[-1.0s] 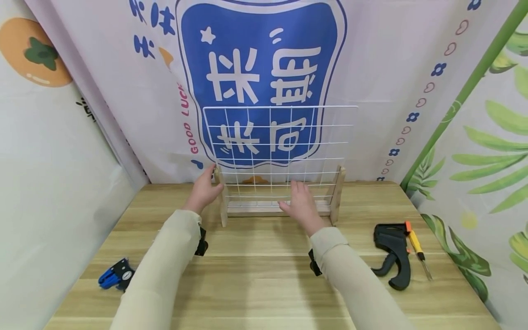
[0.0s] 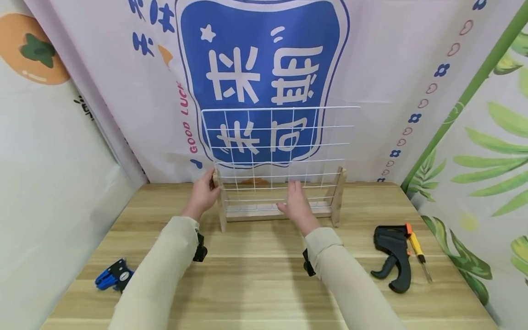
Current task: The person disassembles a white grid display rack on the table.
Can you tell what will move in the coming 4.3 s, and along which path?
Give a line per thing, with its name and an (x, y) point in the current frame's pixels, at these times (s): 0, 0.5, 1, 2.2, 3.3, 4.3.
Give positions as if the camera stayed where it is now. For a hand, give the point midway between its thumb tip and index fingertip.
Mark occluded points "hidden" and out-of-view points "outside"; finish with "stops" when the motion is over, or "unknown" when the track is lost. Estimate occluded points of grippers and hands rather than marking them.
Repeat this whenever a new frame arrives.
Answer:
white wire grid panel: (279, 164) (281, 167) (282, 171) (282, 180) (280, 192) (282, 199)
wooden rack base: (279, 212) (282, 216) (282, 221) (283, 229) (282, 240) (282, 247)
left hand: (211, 177) (213, 186) (215, 194) (214, 210) (209, 224) (206, 233)
right hand: (277, 193) (277, 196) (277, 198) (278, 201) (277, 212) (276, 220)

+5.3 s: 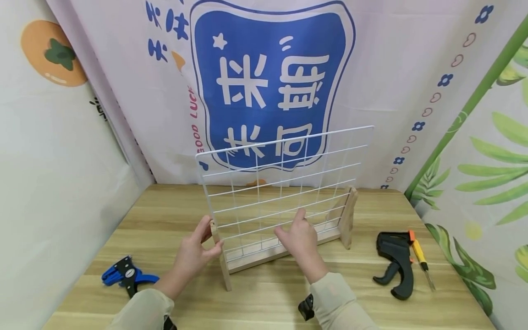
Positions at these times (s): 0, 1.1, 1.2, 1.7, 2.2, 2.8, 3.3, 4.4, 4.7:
white wire grid panel: (286, 201) (286, 198) (286, 198) (287, 196) (285, 192) (285, 187) (285, 182) (284, 171) (284, 167)
right hand: (280, 221) (279, 220) (280, 220) (280, 219) (281, 215) (280, 212) (280, 208) (281, 202) (282, 200)

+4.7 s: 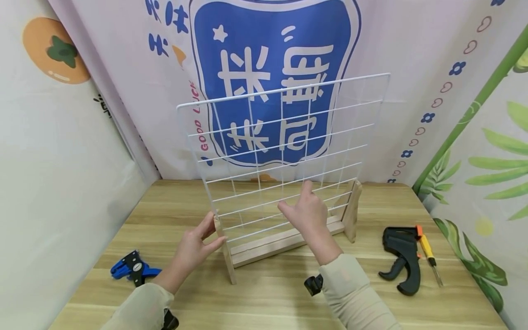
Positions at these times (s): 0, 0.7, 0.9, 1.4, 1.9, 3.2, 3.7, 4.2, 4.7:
white wire grid panel: (287, 162) (286, 158) (285, 157) (284, 152) (282, 150) (277, 143) (269, 140) (285, 142) (314, 156)
right hand: (285, 196) (286, 193) (286, 192) (285, 189) (285, 188) (283, 180) (280, 176) (290, 182) (311, 196)

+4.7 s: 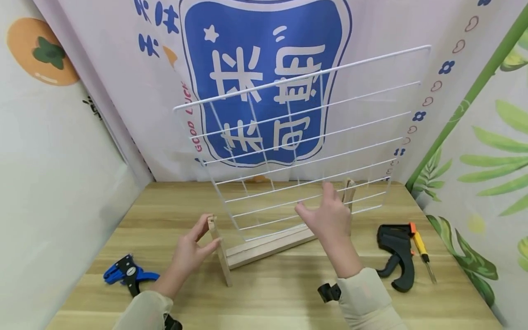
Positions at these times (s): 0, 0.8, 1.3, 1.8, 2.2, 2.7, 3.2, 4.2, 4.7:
white wire grid panel: (307, 156) (333, 187) (333, 196) (328, 202) (326, 203) (320, 203) (315, 201) (312, 198) (310, 198)
wooden rack base: (283, 240) (273, 241) (260, 239) (248, 237) (240, 233) (229, 229) (220, 226) (213, 225) (212, 225)
left hand: (211, 228) (197, 229) (182, 232) (171, 233) (161, 234) (156, 238) (154, 246) (157, 253) (159, 252)
right hand: (304, 196) (321, 220) (318, 225) (317, 227) (316, 226) (314, 225) (311, 225) (307, 217) (306, 214)

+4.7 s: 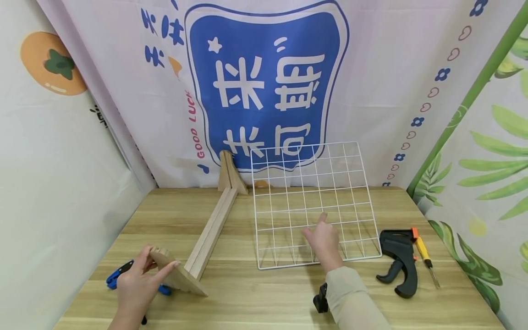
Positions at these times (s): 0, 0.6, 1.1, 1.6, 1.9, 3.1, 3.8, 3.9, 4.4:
white wire grid panel: (312, 203) (312, 209) (313, 215) (313, 215) (313, 216) (312, 222) (311, 224) stops
left hand: (162, 256) (163, 254) (162, 256) (160, 256) (161, 256) (172, 255) stops
right hand: (307, 219) (307, 224) (309, 229) (309, 230) (309, 230) (307, 237) stops

